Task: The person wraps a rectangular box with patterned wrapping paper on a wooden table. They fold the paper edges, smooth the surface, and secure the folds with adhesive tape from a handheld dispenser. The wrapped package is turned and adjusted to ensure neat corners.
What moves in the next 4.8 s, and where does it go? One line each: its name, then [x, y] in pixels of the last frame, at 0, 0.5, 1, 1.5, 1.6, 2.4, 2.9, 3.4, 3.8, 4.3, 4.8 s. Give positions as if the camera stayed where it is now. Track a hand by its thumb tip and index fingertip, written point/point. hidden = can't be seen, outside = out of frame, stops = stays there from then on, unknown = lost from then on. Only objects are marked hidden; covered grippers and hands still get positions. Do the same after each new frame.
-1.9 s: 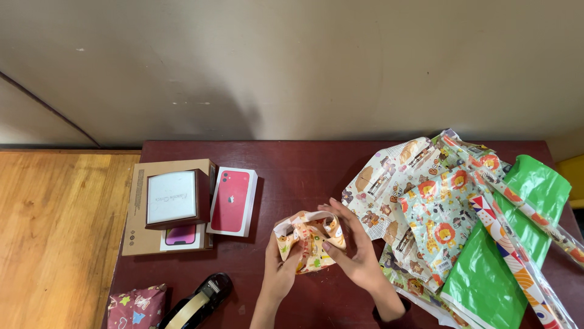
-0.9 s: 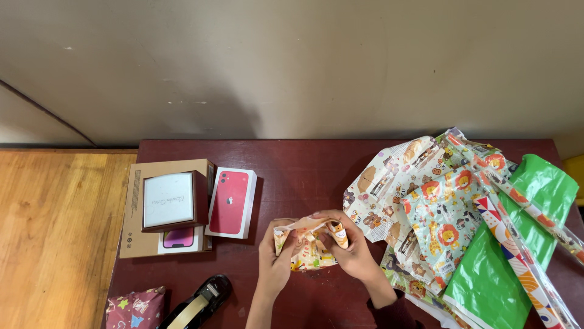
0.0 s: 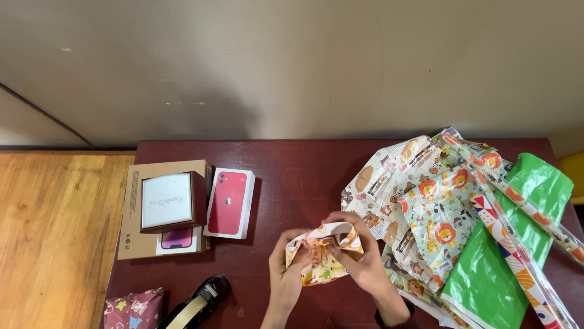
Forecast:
box wrapped in yellow animal-print paper: [322, 257] [318, 251] [316, 254] [308, 247] [320, 234] [316, 236] [314, 233] [316, 231] [315, 230] [315, 227] [321, 223]
left hand: [307, 245]/[308, 236] [294, 237]/[300, 228] [319, 271]/[301, 236] [305, 255]/[280, 237] [320, 263]/[296, 240] [313, 262]/[297, 247] [314, 264]/[290, 245] [307, 282]/[313, 256] [308, 284]/[310, 257] [312, 268]/[307, 237] [306, 268]/[297, 235]
right hand: [335, 252]/[334, 228] [334, 237]/[331, 222] [339, 231]/[342, 211] [321, 273]/[334, 251] [332, 260]/[340, 247] [335, 259]/[337, 247] [333, 264]/[344, 243] [333, 283]/[330, 252] [329, 284]/[331, 259] [330, 269]/[327, 241] [334, 264]/[347, 233]

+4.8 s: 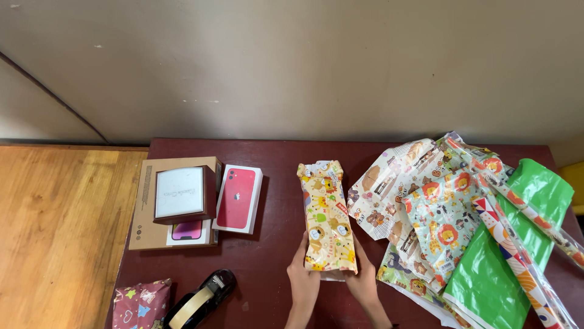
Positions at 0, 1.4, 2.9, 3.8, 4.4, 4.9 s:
box wrapped in yellow animal-print paper: [327, 220] [324, 221] [349, 249] [344, 251] [328, 314] [324, 323]
left hand: [312, 264]/[304, 232] [309, 278]/[304, 249] [366, 281]/[328, 235] [361, 277]/[311, 241] [319, 310]/[298, 273] [314, 295]/[303, 269]
right hand: [339, 262]/[353, 231] [337, 273]/[349, 247] [364, 262]/[374, 225] [354, 272]/[371, 231] [332, 305]/[355, 275] [327, 298]/[349, 272]

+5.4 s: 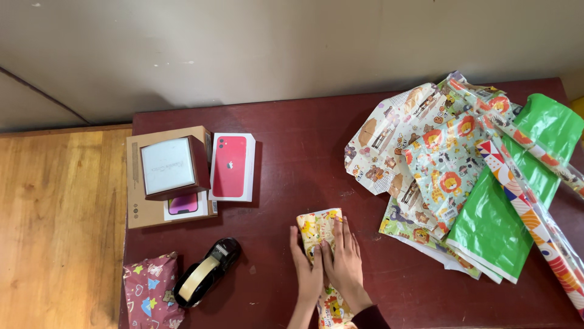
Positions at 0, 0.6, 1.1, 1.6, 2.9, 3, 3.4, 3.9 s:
box wrapped in yellow animal-print paper: [327, 270] [336, 265] stops
left hand: [317, 244]/[292, 226] [301, 233]/[295, 227] [296, 229]/[289, 226] [294, 247]/[294, 244] [286, 243]/[288, 244] [289, 244]/[287, 246] [286, 244]/[284, 246] [285, 242]/[284, 247]
right hand: [325, 243]/[340, 218] [316, 243]/[322, 216] [314, 239]/[321, 209] [298, 245]/[308, 216] [303, 242]/[310, 221] stops

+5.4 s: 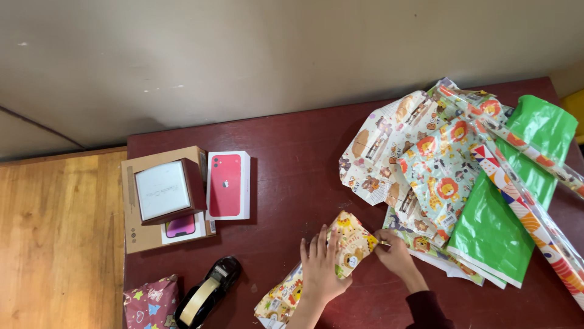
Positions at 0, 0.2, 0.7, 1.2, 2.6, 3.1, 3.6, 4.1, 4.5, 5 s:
box wrapped in yellow animal-print paper: [315, 271] [320, 270] [327, 270] [324, 274] [322, 255] [328, 279] [328, 282] [328, 282] [329, 282] [334, 280]
left hand: [350, 280]/[332, 228] [351, 277]/[337, 227] [322, 247]/[301, 232] [316, 250]/[298, 233] [311, 250]/[281, 221] [308, 255]/[307, 240] [308, 260]/[306, 242] [310, 257]/[312, 242] [310, 245]/[311, 234] [320, 256]/[314, 232]
right hand: [376, 245]/[376, 242] [383, 243]/[379, 239] [331, 245]/[343, 225] [327, 236]/[332, 231] [331, 246]/[346, 217] [336, 256]/[337, 241] [331, 257]/[332, 243] [336, 255]/[336, 241] [342, 253]/[338, 245] [347, 255]/[346, 239]

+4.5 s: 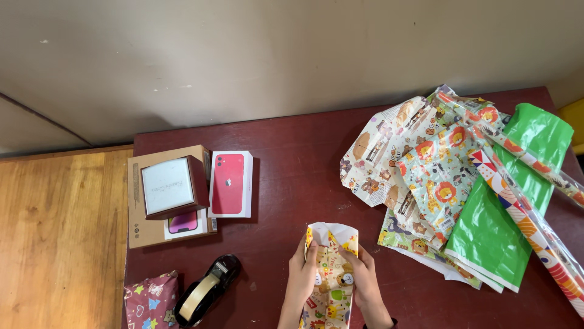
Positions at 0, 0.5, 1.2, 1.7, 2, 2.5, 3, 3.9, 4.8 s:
box wrapped in yellow animal-print paper: [330, 279] [335, 276] [338, 263] [331, 264] [326, 262] [322, 266] [320, 264] [312, 273] [320, 260]
left hand: [312, 242]/[313, 231] [322, 252]/[316, 228] [324, 249]/[326, 227] [316, 249]/[318, 241] [308, 242]/[318, 231] [323, 257]/[312, 247] [315, 251]/[309, 238] [332, 300]/[317, 279] [315, 279]/[310, 275]
right hand: [343, 250]/[340, 243] [349, 252]/[348, 237] [349, 278]/[356, 241] [344, 261]/[342, 252] [340, 261]/[330, 256] [336, 274]/[328, 262] [348, 277]/[336, 262] [335, 300]/[324, 276] [323, 280]/[327, 279]

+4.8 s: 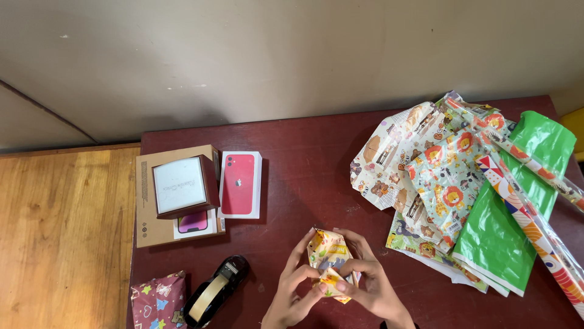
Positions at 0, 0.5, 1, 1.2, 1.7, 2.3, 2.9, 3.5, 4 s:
box wrapped in yellow animal-print paper: [332, 266] [334, 264] [335, 266] [335, 267] [335, 267] [323, 271] [314, 291] [329, 225] [315, 214]
left hand: [327, 285]/[322, 280] [329, 270]/[324, 272] [328, 273]/[301, 240] [328, 272]/[307, 242] [329, 273]/[315, 248] [321, 280]/[286, 229] [317, 255]/[312, 239] [332, 262]/[327, 253] [318, 261]/[320, 235]
right hand: [335, 285]/[339, 284] [338, 269]/[343, 246] [338, 269]/[355, 225] [338, 263]/[356, 224] [338, 259]/[355, 222] [334, 271]/[337, 232] [335, 265]/[335, 259] [351, 268]/[369, 238] [338, 263]/[347, 242]

